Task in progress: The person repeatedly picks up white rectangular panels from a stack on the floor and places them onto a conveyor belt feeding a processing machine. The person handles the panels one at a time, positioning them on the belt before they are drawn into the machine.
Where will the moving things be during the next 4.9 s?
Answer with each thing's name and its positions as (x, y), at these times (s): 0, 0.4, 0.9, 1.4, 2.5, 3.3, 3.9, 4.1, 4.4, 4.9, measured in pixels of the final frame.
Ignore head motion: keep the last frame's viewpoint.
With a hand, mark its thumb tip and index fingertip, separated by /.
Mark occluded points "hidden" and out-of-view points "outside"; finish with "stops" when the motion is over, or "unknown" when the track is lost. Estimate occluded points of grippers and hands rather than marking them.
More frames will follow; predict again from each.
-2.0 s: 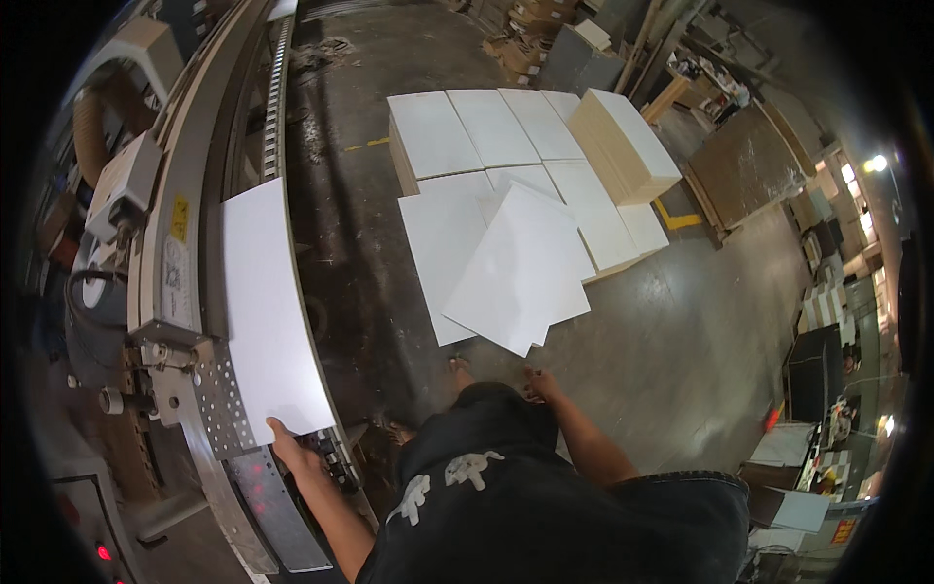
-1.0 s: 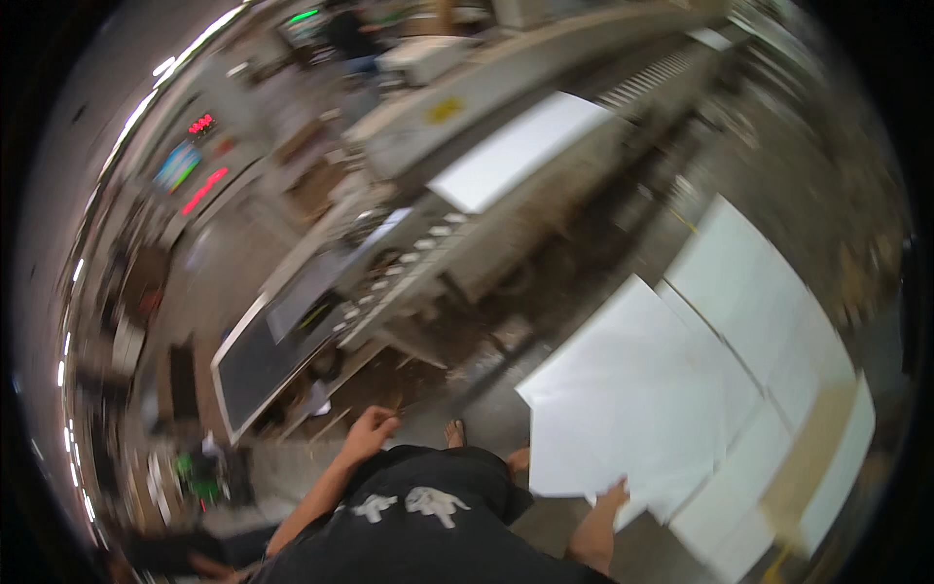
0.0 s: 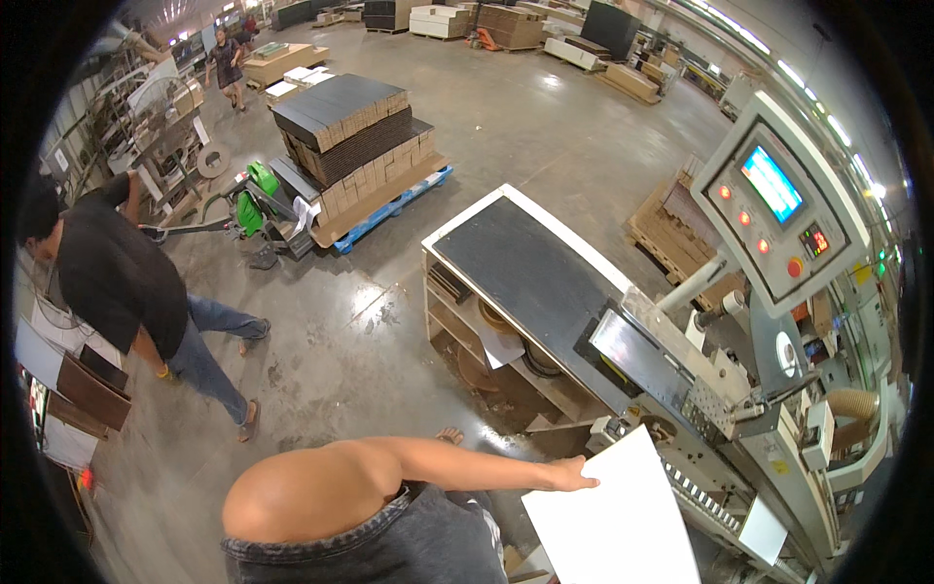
white rectangular panel: (619, 526) (583, 392) (588, 340) (606, 307) (678, 410) (825, 488) stops
left hand: (596, 478)/(579, 458) (524, 318)/(518, 328) (535, 288)/(521, 289) (531, 280)/(516, 274) (603, 361)/(589, 358) (505, 374)/(499, 378) (499, 428)/(494, 427) (494, 423)/(489, 422) (525, 488)/(527, 479) (520, 539)/(516, 531)
right hand: outside (597, 500)/(588, 489) (616, 435)/(602, 434) (615, 414)/(602, 418) (680, 478)/(670, 479) (496, 565)/(485, 566) (414, 579)/(403, 571) outside/(441, 581) (459, 573)/(445, 566) (448, 571)/(443, 557)

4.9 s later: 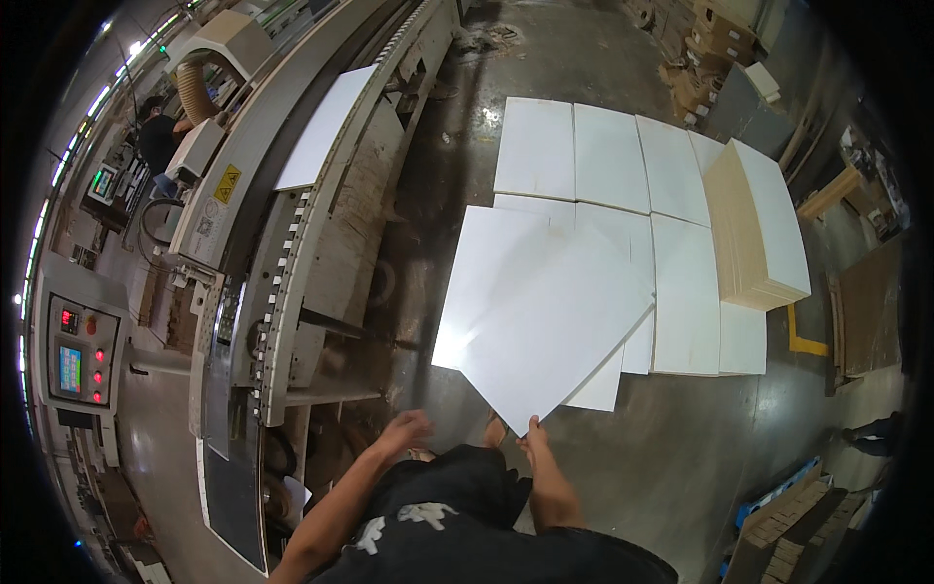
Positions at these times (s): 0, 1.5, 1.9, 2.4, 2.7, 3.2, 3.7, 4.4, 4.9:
white rectangular panel: (558, 328) (263, 442) (257, 433) (250, 406) (257, 377) (290, 323) (320, 84) stops
left hand: (423, 422)/(425, 421) (270, 517)/(277, 517) (261, 509)/(269, 512) (260, 498)/(268, 504) (260, 471)/(266, 477) (262, 413)/(270, 423) (245, 433)/(243, 430) (269, 421)/(263, 406) (356, 433)/(349, 414)
right hand: (531, 414)/(521, 423) (294, 419)/(301, 425) (277, 412)/(289, 420) (295, 388)/(312, 394) (294, 354)/(305, 352) (312, 281)/(321, 294) (313, 285)/(319, 285) outside/(115, 560) outside

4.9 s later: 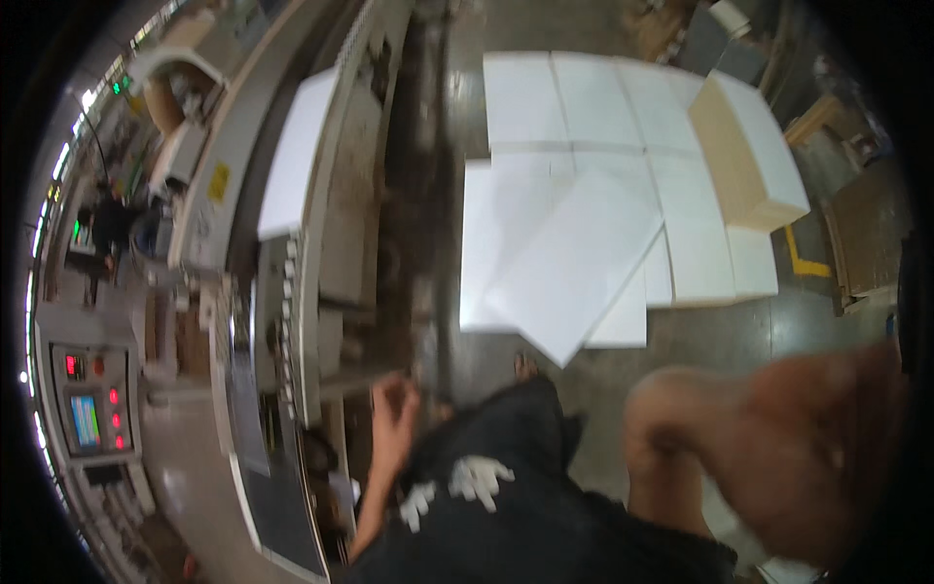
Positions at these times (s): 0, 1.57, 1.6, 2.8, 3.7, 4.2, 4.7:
white rectangular panel: (574, 266) (565, 265) (565, 268) (382, 371) (304, 432) (304, 424) (300, 380)
left hand: (411, 402)/(398, 384) (429, 448)/(406, 436) (432, 449)/(410, 437) (326, 457)/(338, 454) (310, 507)/(322, 511) (309, 508)/(318, 514) (301, 478)/(309, 481)
right hand: outside/(631, 581) (559, 338)/(537, 346) (560, 338)/(538, 348) (454, 349)/(445, 360) (331, 400)/(341, 400) (323, 393)/(336, 390) (322, 348)/(335, 343)

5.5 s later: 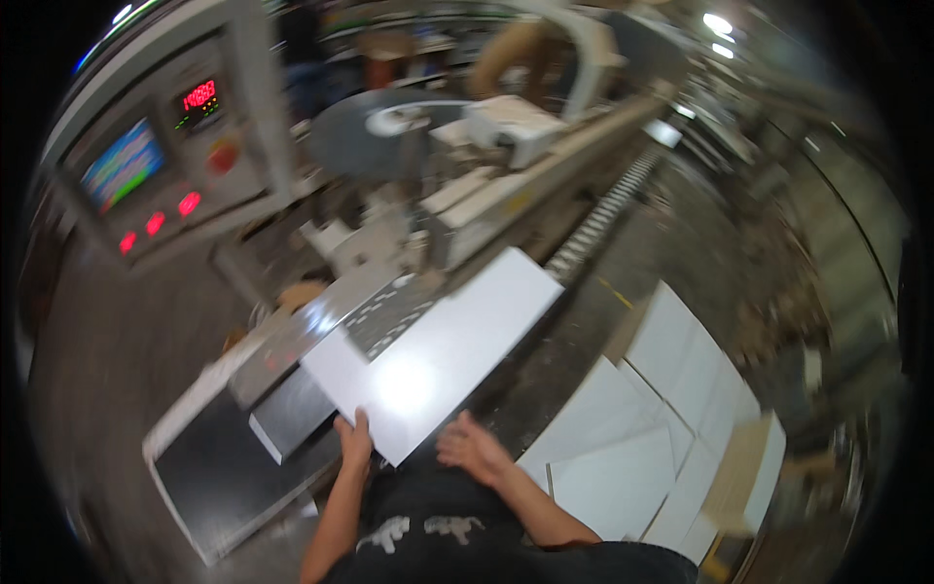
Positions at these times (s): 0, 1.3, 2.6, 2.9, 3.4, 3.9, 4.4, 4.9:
white rectangular panel: (430, 350) (642, 196) stops
white rectangular panel: (613, 489) (621, 477) (620, 474) (622, 480) (612, 478) (626, 478) (508, 459) (353, 464)
left hand: (357, 411)/(348, 411) (450, 557)/(431, 545) (510, 508)/(505, 505) (537, 503)/(532, 504) (473, 511)/(468, 512) (559, 484)/(543, 487) (426, 483)/(421, 481) (274, 519)/(285, 516)
right hand: (464, 412)/(445, 427) (561, 515)/(552, 527) (535, 518)/(523, 516) (553, 530)/(535, 523) (528, 522)/(509, 518) (560, 525)/(537, 518) (547, 487)/(527, 482) (426, 470)/(421, 475)

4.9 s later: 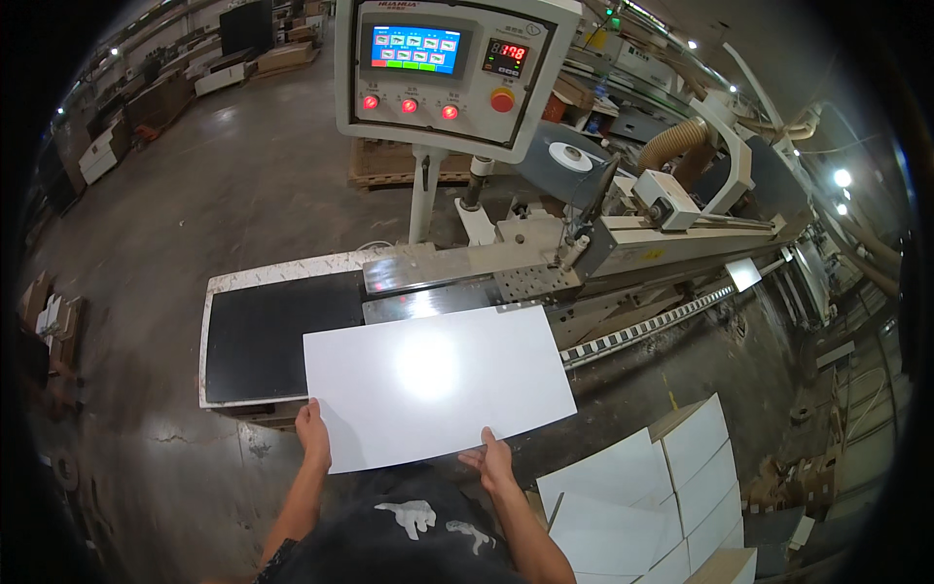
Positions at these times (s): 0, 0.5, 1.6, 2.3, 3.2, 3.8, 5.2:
white rectangular panel: (438, 387) (434, 363) (516, 339) (747, 279) stops
white rectangular panel: (606, 537) (606, 537) (606, 537) (606, 537) (611, 543) (642, 533) (417, 353)
left hand: (313, 402)/(323, 406) (327, 380)/(321, 384) (428, 347)/(414, 346) (480, 343)/(465, 318) (535, 486)/(526, 469) (606, 509)/(600, 502) (319, 381)/(318, 383)
right hand: (487, 431)/(475, 435) (486, 396)/(481, 402) (579, 384)/(573, 394) (521, 559)/(498, 558) (521, 550)/(504, 545) (585, 549)/(576, 535) (495, 392)/(483, 397)

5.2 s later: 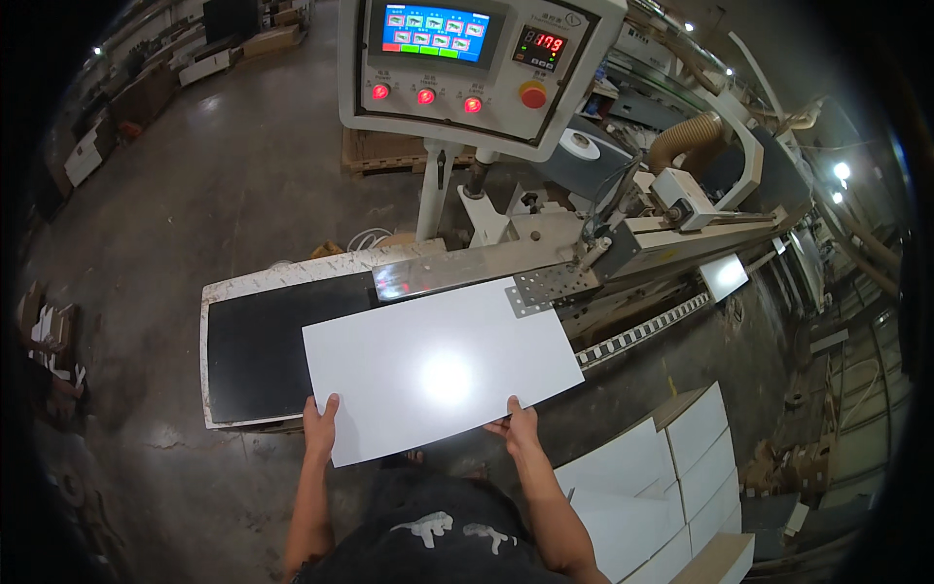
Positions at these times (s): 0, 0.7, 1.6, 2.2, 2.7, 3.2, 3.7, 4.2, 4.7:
white rectangular panel: (442, 369) (476, 361) (569, 333) (603, 310) (722, 304) stops
white rectangular panel: (625, 536) (625, 536) (625, 536) (625, 536) (629, 536) (639, 543) (652, 542) (664, 517) (543, 427)
left hand: (334, 396)/(331, 396) (353, 396)/(345, 394) (469, 346)/(447, 347) (530, 323)/(520, 319) (562, 458)/(571, 428) (565, 487)/(556, 482) (579, 526)/(573, 513) (628, 500)/(630, 488) (391, 398)/(397, 399)
right hand: (514, 396)/(501, 400) (531, 399)/(530, 407) (609, 390)/(605, 401) (524, 545)/(509, 543) (543, 549)/(525, 538) (546, 551)/(530, 540) (573, 561)/(563, 554) (620, 570)/(608, 544) (569, 472)/(554, 468)

